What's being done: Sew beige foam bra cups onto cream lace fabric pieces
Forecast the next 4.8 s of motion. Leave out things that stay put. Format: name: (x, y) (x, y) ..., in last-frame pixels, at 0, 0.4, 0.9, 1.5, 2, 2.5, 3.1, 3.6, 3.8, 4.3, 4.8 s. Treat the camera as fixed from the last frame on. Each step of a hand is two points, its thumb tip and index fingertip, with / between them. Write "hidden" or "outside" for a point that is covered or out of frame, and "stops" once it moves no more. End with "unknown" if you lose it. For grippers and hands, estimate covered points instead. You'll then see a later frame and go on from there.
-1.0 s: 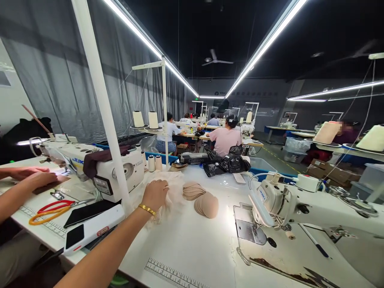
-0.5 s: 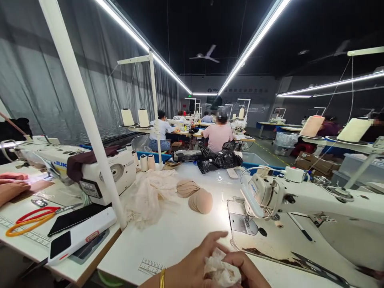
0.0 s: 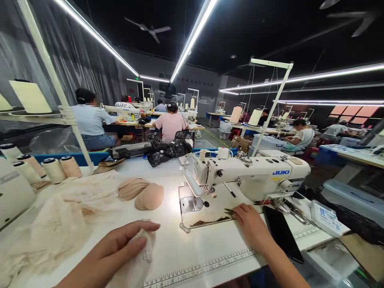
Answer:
cream lace fabric piece: (133, 262) (165, 263) (176, 231) (172, 233) (169, 237) (174, 241) (178, 270) (175, 222) (186, 213) (185, 213) (186, 209)
black thread snips: (232, 213) (194, 234) (227, 215) (230, 203) stops
beige foam bra cup: hidden hidden hidden hidden (156, 196) (170, 222) (169, 257) (174, 225) (184, 214) (189, 211) (189, 207)
left hand: (147, 235)/(153, 228) (194, 255)/(193, 233) (142, 209)/(142, 198) (168, 218)/(168, 227) (155, 199)/(160, 196) (168, 219)/(165, 226) (178, 254)/(179, 247) (169, 236)/(165, 234) (180, 221)/(181, 227) (189, 218)/(187, 223) (191, 212)/(191, 215)
right hand: (236, 212)/(233, 214) (194, 239)/(196, 244) (227, 220)/(225, 212) (178, 219)/(175, 225) (177, 211)/(182, 221) unknown

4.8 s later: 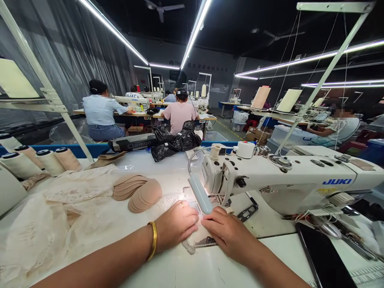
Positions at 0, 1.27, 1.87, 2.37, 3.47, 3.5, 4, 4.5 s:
cream lace fabric piece: (189, 218) (187, 203) (168, 275) (171, 268) (184, 247) (191, 258) (199, 255) (209, 256)
beige foam bra cup: (193, 216) (189, 204) (171, 274) (180, 269) (188, 257) (191, 265) (202, 239) (206, 234)
left hand: (196, 224)/(195, 227) (191, 207)/(197, 210) (167, 262)/(175, 250) unknown
right hand: (212, 227)/(201, 228) (213, 222)/(206, 226) outside/(184, 263) (192, 286)/(196, 233) (204, 270)/(201, 238) (205, 263)/(199, 244) (215, 225)/(205, 235) (216, 221)/(205, 224)

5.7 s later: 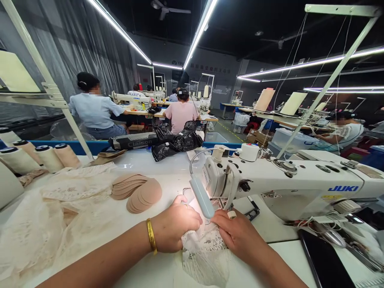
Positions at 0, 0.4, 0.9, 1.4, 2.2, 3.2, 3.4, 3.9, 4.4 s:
cream lace fabric piece: (204, 250) (204, 239) (204, 238) (204, 228) (205, 229) (201, 225) (201, 226) (199, 218) (202, 221)
beige foam bra cup: (200, 226) (200, 223) (199, 222) (196, 221) (197, 232) (200, 223) (200, 224) (195, 214) (197, 216)
black smartphone: (325, 260) (325, 260) hidden hidden (316, 253) stops
left hand: (187, 237)/(187, 240) (193, 230)/(193, 233) (184, 228)/(189, 231) (188, 233)/(196, 224) (183, 238)/(189, 239) (186, 225)/(192, 231) stops
right hand: (225, 223)/(213, 222) (224, 214)/(214, 215) unknown

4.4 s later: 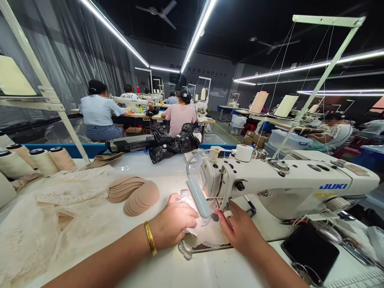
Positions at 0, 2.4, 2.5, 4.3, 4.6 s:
cream lace fabric piece: (199, 222) (182, 200) stops
beige foam bra cup: (194, 218) (187, 199) stops
beige foam bra cup: hidden hidden hidden (140, 217) (144, 247)
left hand: (181, 229)/(190, 233) outside/(124, 287) outside (132, 195)/(138, 197) (143, 221)/(146, 229)

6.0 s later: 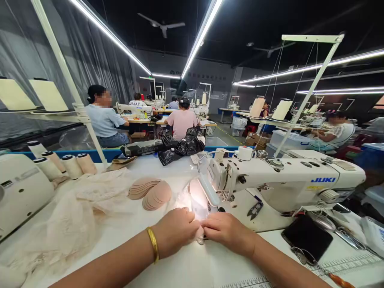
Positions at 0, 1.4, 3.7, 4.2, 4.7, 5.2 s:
cream lace fabric piece: (197, 228) (199, 221) (186, 265) (193, 268) (190, 243) (210, 251)
beige foam bra cup: (198, 222) (204, 219) (196, 266) (201, 263) (205, 266) (211, 229)
left hand: (190, 234)/(188, 238) (205, 226)/(207, 230) (181, 244)/(191, 237) (187, 242)/(194, 239) (203, 269)/(211, 260) (196, 246)/(201, 251)
right hand: (207, 229)/(207, 237) (222, 226)/(209, 227) unknown

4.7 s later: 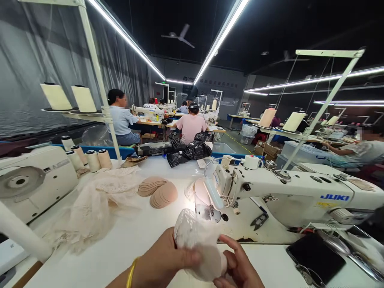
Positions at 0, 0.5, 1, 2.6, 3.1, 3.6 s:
cream lace fabric piece: (195, 236) (211, 252) (215, 250) (216, 230) (216, 225) (216, 222)
beige foam bra cup: (207, 258) (213, 231) (213, 229) (212, 220) (211, 216) (210, 214)
left hand: (206, 259)/(213, 255) (198, 245)/(202, 251) unknown

